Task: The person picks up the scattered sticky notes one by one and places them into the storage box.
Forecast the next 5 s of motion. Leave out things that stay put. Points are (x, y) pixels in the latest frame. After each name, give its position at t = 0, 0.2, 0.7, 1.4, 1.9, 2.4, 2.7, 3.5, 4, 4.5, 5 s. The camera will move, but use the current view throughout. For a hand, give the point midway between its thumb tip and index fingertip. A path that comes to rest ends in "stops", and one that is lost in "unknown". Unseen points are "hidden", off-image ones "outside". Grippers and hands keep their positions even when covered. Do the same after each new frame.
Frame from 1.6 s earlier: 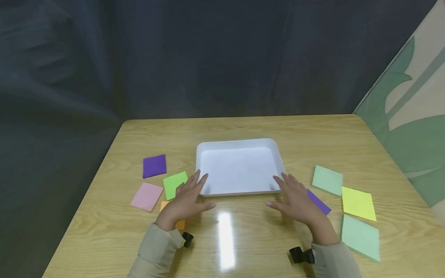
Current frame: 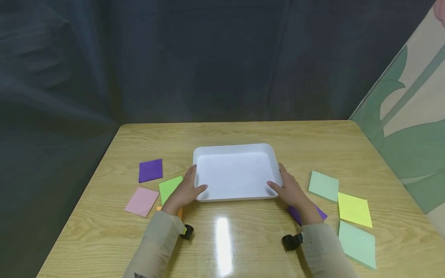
white plastic tray: (236, 172) (236, 172) (235, 173) (235, 182) (236, 193) (237, 204) (237, 208) stops
left hand: (205, 174) (202, 174) (197, 176) (196, 184) (195, 195) (194, 205) (193, 210) stops
right hand: (279, 172) (278, 172) (283, 173) (287, 183) (290, 194) (293, 207) (292, 211) (302, 211) (299, 214) (299, 216) (302, 213)

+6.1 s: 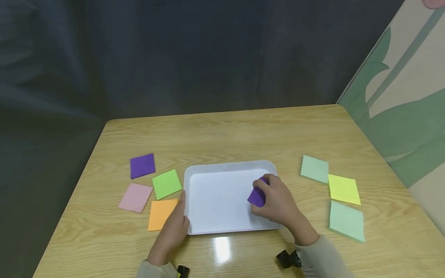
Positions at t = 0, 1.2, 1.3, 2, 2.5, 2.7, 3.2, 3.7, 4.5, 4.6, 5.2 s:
purple sticky note pad: (263, 194) (234, 205) (233, 205) (221, 214) stops
right hand: (258, 197) (229, 209) (227, 208) (214, 213) (213, 214) (219, 210) (244, 193) (275, 184) (323, 195) (331, 199) (346, 211)

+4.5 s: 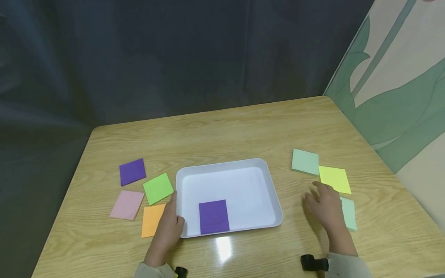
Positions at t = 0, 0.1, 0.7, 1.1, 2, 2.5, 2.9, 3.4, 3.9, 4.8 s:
mint green sticky note pad: (339, 211) (339, 211) (339, 211) (338, 209) (317, 191) (291, 185) (278, 183) (265, 187) (247, 193) (218, 207)
right hand: (315, 188) (322, 191) (337, 201) (339, 203) (319, 182) (292, 175) (277, 174) (262, 180) (244, 188) (214, 209)

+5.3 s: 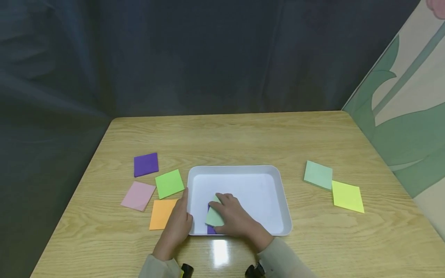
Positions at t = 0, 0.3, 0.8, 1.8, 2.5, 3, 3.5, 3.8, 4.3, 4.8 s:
right hand: (216, 216) (212, 216) (209, 217) (240, 195) (293, 174) (310, 175) (319, 176) stops

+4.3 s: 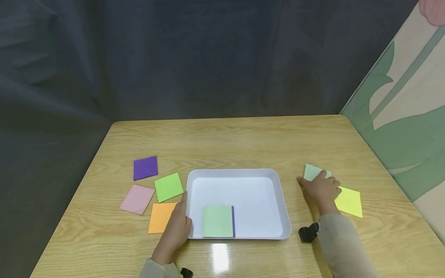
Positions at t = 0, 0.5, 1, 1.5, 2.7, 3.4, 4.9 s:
mint green sticky note pad: (317, 177) (318, 178) (316, 177) (310, 174) (271, 176) (249, 189) (216, 216)
right hand: (317, 178) (319, 179) (318, 177) (315, 172) (276, 174) (252, 190) (218, 221)

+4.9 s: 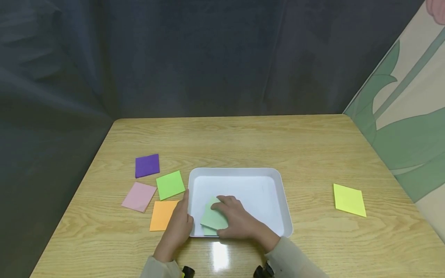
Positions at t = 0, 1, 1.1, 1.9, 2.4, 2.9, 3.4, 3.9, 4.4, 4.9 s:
yellow sticky note pad: (349, 200) (349, 200) (349, 200) (349, 200) (349, 200) (349, 200) (350, 199) (349, 200) (343, 197) (338, 193)
right hand: (219, 220) (222, 212) (226, 209) (276, 181) (315, 182) (343, 195) (351, 201) (353, 202) (348, 198) (342, 196)

